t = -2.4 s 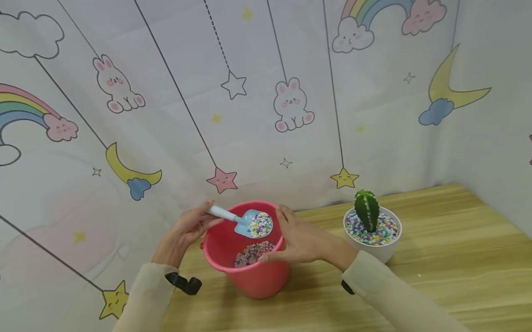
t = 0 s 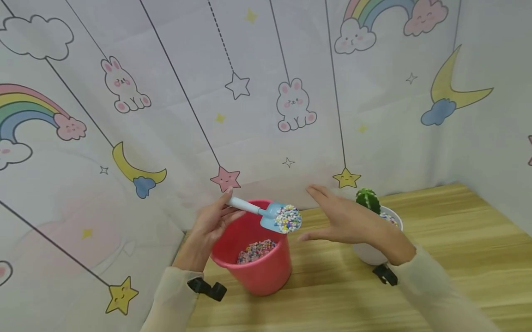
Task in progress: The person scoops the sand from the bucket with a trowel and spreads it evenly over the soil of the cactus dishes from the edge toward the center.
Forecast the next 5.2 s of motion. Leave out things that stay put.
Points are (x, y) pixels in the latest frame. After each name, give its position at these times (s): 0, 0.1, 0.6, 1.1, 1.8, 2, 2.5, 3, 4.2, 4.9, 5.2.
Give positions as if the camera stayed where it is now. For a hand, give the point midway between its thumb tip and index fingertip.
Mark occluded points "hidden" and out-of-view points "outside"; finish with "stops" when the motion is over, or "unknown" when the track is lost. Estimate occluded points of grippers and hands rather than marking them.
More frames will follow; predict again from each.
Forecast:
light blue trowel: (269, 214) (273, 213) (291, 206) (305, 204) (319, 204) (320, 203) (323, 207) stops
left hand: (229, 193) (232, 192) (250, 186) (266, 184) (281, 183) (284, 182) (288, 184) (291, 185) stops
right hand: (298, 210) (303, 208) (343, 192) (372, 195) (374, 216) (371, 221) (370, 224) (374, 227) (370, 226) stops

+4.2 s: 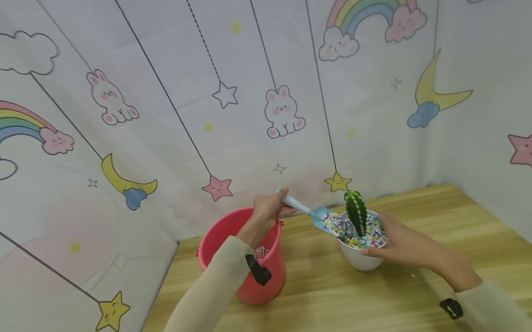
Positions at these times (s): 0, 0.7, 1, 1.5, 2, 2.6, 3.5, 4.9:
light blue trowel: (315, 215) (313, 213) (313, 214) (314, 214) (312, 215) (310, 216) (309, 214) (279, 197)
left hand: (283, 192) (284, 190) (284, 189) (285, 188) (284, 188) (283, 188) (285, 181) (249, 170)

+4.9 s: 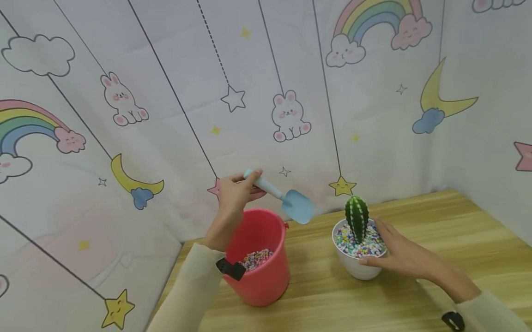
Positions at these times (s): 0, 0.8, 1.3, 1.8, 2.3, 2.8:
light blue trowel: (285, 198) (246, 212) (238, 234) (246, 239) stops
left hand: (256, 172) (230, 181) (233, 206) (237, 218) (238, 220) (228, 215)

